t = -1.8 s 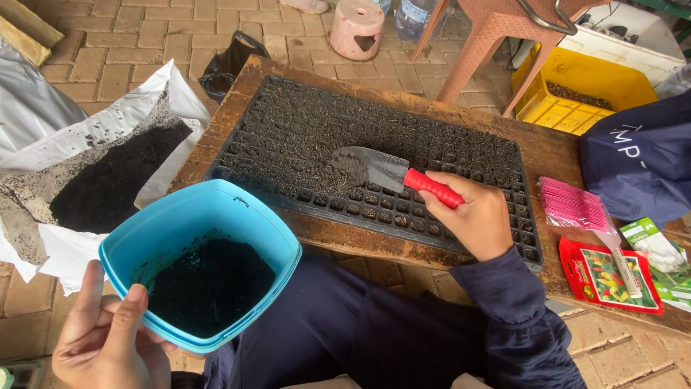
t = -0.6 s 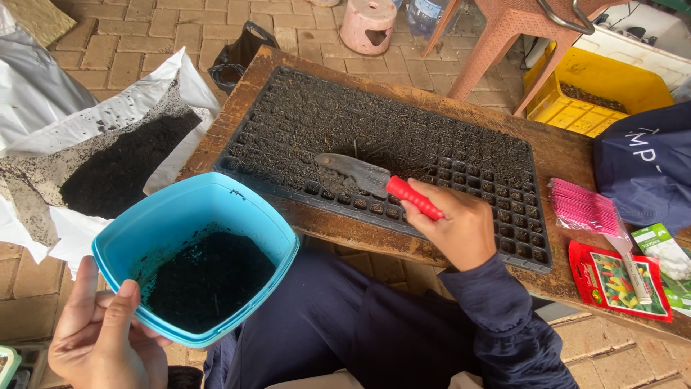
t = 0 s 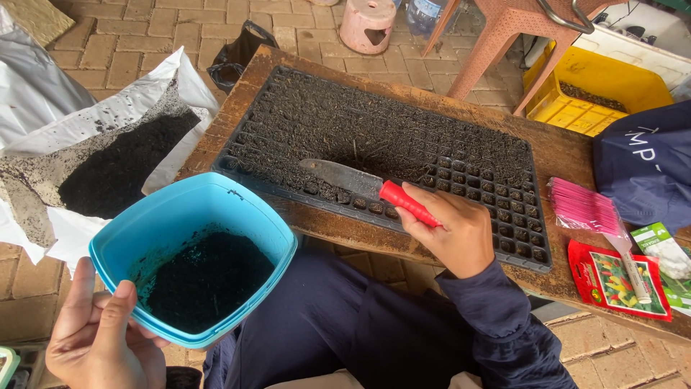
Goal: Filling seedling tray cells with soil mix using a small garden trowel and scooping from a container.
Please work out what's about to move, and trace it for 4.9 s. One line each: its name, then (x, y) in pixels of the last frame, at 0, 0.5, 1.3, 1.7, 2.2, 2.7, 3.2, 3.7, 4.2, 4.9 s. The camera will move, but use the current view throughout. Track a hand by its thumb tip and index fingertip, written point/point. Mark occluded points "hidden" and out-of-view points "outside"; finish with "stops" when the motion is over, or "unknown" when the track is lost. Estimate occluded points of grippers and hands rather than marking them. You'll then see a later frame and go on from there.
red-handled garden trowel: (369, 187) (366, 186) (361, 184) (396, 195) (391, 174) (431, 176) (407, 188) (384, 186) (448, 133) (456, 168)
blue plastic container of soil: (194, 259) (192, 259) (188, 263) (191, 266) (186, 267) (188, 268) (186, 268) (184, 269) (175, 271) (161, 270)
left hand: (125, 287)/(87, 260) (124, 288)/(87, 259) (116, 293)/(83, 267) (124, 294)/(93, 273) (122, 300)/(92, 274) (123, 299)/(89, 273) (121, 300)/(89, 278) (118, 301)/(88, 281) (114, 297)/(87, 263) (78, 302)/(50, 288)
right hand: (400, 210)/(407, 181) (399, 208)/(406, 181) (395, 208)/(401, 180) (432, 213)/(435, 187) (420, 193)/(424, 182) (454, 192)/(460, 185) (433, 211)/(440, 190) (417, 212)/(423, 187) (486, 142)/(481, 145) (489, 162)/(498, 180)

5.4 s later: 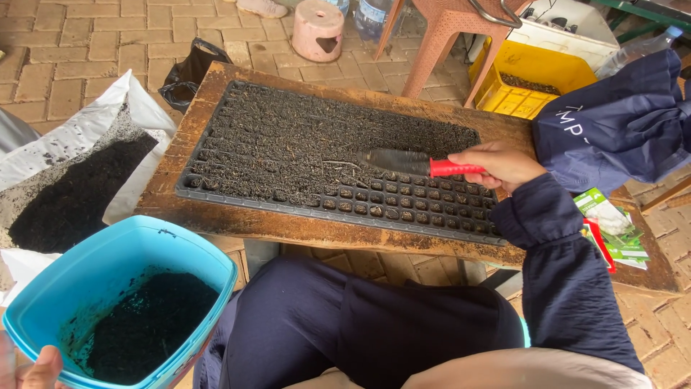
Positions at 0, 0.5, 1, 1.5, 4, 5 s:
red-handled garden trowel: (421, 165) (423, 180) (243, 274) (242, 289) (460, 164) (482, 178)
blue plastic container of soil: (139, 293) (149, 288) (159, 282) (161, 277) hidden hidden
right hand: (454, 162)/(456, 173) (457, 175)/(454, 182) (284, 282)/(281, 257) (263, 293)/(280, 288) (483, 178)/(489, 157) (519, 184)/(512, 186)

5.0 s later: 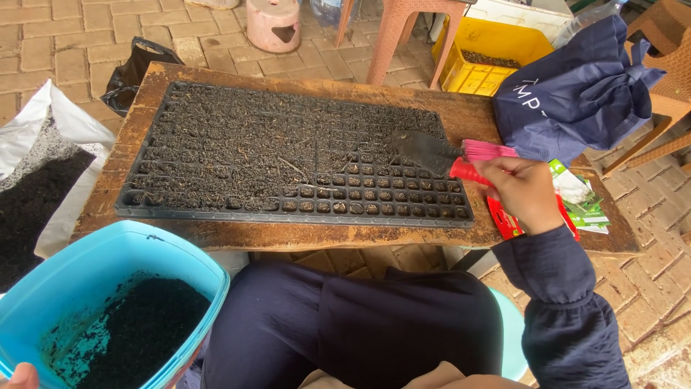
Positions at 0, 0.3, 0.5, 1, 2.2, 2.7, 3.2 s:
red-handled garden trowel: (444, 162) (425, 164) (422, 166) (417, 165) (226, 284) (239, 315) (220, 280)
blue plastic container of soil: hidden (117, 309) (125, 321) (120, 331) (185, 303) (196, 301) (149, 292)
right hand: (480, 166)/(474, 168) (458, 164)/(455, 169) (456, 166)/(454, 170) (448, 166)/(446, 169) (254, 281)/(268, 278) (269, 311)/(267, 302) (260, 263)/(256, 266)

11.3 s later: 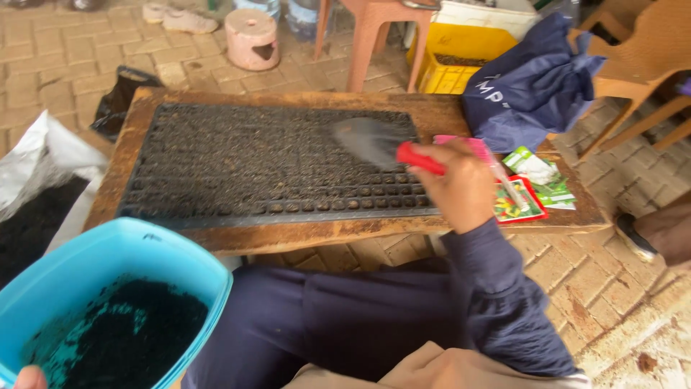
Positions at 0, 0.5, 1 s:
red-handled garden trowel: (391, 149) (194, 270) (218, 283)
right hand: (410, 173)/(414, 149) (214, 283)/(202, 273) (241, 287)/(226, 276)

